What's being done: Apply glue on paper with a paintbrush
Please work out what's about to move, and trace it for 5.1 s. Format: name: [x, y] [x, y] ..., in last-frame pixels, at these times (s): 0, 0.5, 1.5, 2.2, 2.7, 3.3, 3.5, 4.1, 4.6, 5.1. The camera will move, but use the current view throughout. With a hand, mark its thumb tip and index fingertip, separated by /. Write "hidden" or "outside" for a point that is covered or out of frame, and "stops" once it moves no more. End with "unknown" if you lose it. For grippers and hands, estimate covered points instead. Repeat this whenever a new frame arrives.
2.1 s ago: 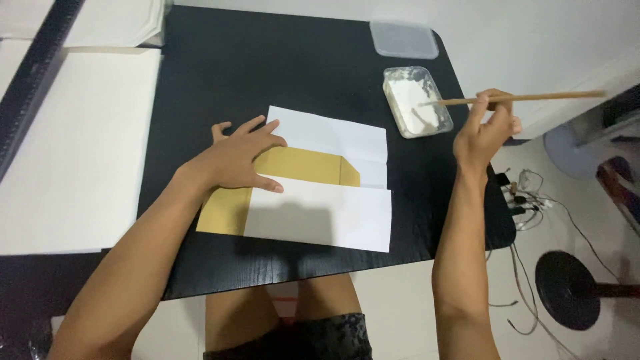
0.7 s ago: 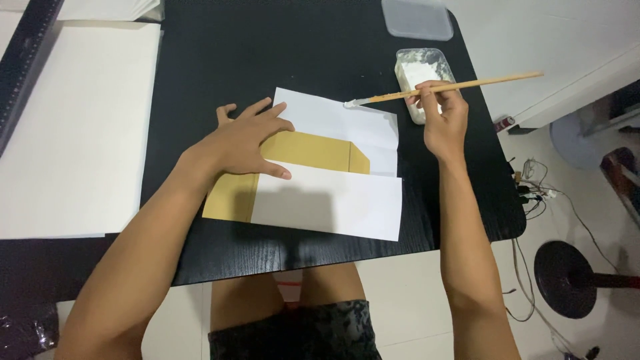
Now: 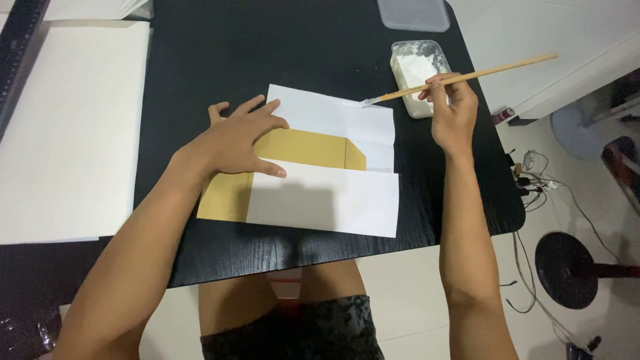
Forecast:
long wooden paintbrush: [458, 79] [476, 77] [476, 78] [498, 77] [422, 69] [413, 78] [425, 81] [464, 86] [496, 91] [456, 46]
right hand: [435, 79]/[425, 82] [453, 79]/[443, 81] [452, 74]/[448, 82] [490, 69]/[482, 75] [399, 67]/[393, 72] [387, 79]/[383, 84] [399, 80]/[394, 85] [436, 86]/[432, 91] [466, 90]/[462, 94] [418, 51]/[412, 61]

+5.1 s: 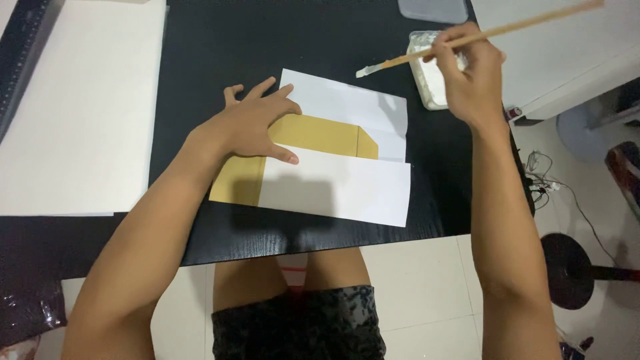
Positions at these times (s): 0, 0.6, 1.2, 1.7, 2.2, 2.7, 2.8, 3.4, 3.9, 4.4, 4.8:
long wooden paintbrush: [478, 36] [358, 25] [324, 20] [359, 29] [415, 42] [538, 30] [538, 41] [520, 40] [517, 41] [471, 33] [386, 47]
right hand: [438, 40]/[431, 50] [350, 31]/[350, 38] [315, 25]/[315, 34] [338, 36]/[337, 43] [383, 48]/[377, 60] [510, 34]/[504, 45] [509, 46]/[505, 52] [494, 43]/[492, 49] [490, 44]/[488, 48] [441, 34]/[437, 36] [356, 54]/[354, 58]

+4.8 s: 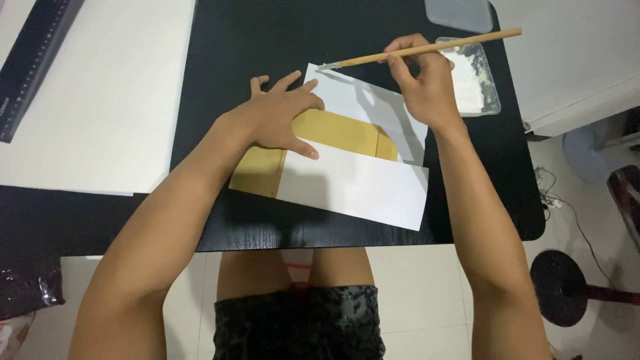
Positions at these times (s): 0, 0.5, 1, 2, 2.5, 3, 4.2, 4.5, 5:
long wooden paintbrush: [420, 49] [427, 54] [532, 35] [483, 49] [419, 50] [441, 39] [334, 33] [325, 31] [334, 36]
right hand: [389, 54]/[386, 58] [394, 61]/[393, 63] [517, 34]/[512, 43] [448, 48]/[443, 56] [393, 49]/[387, 55] [420, 42]/[416, 47] [342, 21]/[338, 31] [331, 23]/[330, 29] [341, 22]/[339, 34]

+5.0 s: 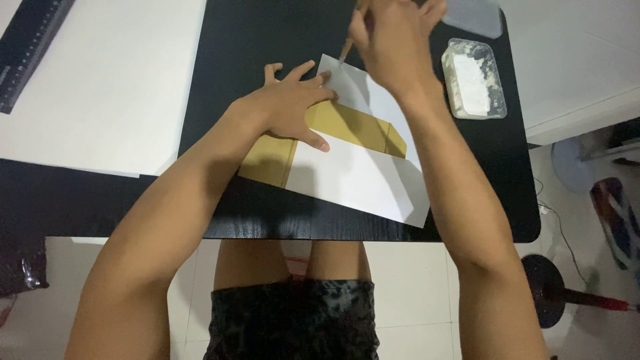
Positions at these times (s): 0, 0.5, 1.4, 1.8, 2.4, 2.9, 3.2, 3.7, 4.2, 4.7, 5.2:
long wooden paintbrush: [354, 26] [392, 13] [378, 11] [347, 16] [393, 29] [352, 29] [376, 22] [444, 47] [486, 57] [470, 56] [518, 77]
left hand: [328, 150]/[338, 98] [327, 152]/[337, 98] [329, 151]/[337, 105] [329, 151]/[334, 109] [327, 150]/[334, 107] [328, 152]/[336, 105] [327, 154]/[333, 110] stops
right hand: [363, 12]/[359, 24] outside/[403, 12] [370, 10]/[379, 27] outside/[358, 22] [406, 1]/[407, 17] [368, 3]/[367, 31] outside/[383, 29] [434, 40]/[422, 52] [479, 47]/[460, 70] [439, 52]/[425, 67] [485, 73]/[465, 91]

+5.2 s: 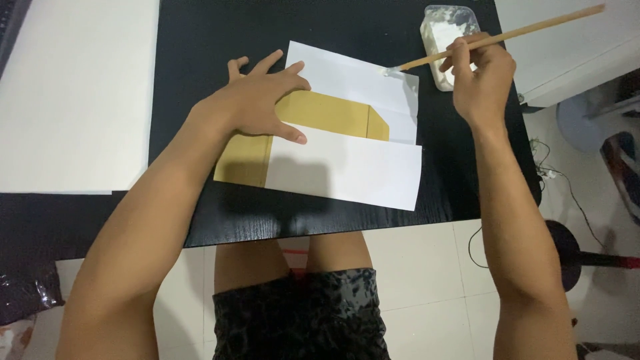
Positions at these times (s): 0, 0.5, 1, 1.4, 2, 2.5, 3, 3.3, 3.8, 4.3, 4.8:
long wooden paintbrush: [495, 39] [551, 36] [555, 42] [564, 40] [575, 44] [519, 55] [499, 52] [507, 55] [536, 60] [478, 31] [487, 39]
right hand: [460, 39]/[443, 61] [536, 25]/[519, 41] [528, 38]/[515, 53] [536, 35]/[519, 55] [542, 39]/[526, 53] [491, 51]/[472, 59] [472, 48]/[460, 71] [479, 50]/[460, 67] [504, 55]/[489, 63] [446, 32]/[444, 37] [452, 43]/[444, 53]

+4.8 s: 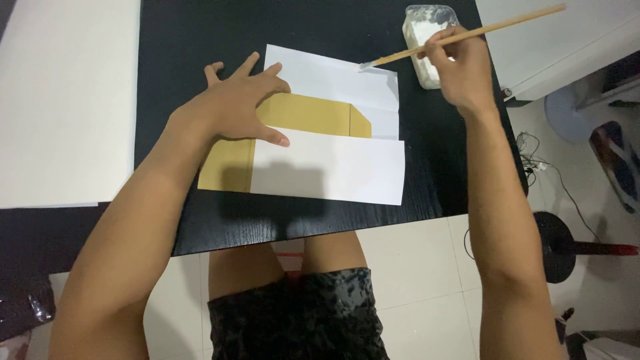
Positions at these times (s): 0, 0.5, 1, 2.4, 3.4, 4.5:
long wooden paintbrush: [462, 36] [471, 25] [435, 34] [546, 45] [498, 75] [504, 65]
right hand: [428, 40]/[421, 51] [455, 25]/[449, 34] [417, 34]/[415, 40] [513, 41]/[511, 44] [477, 64]/[474, 69] [474, 60]/[470, 63]

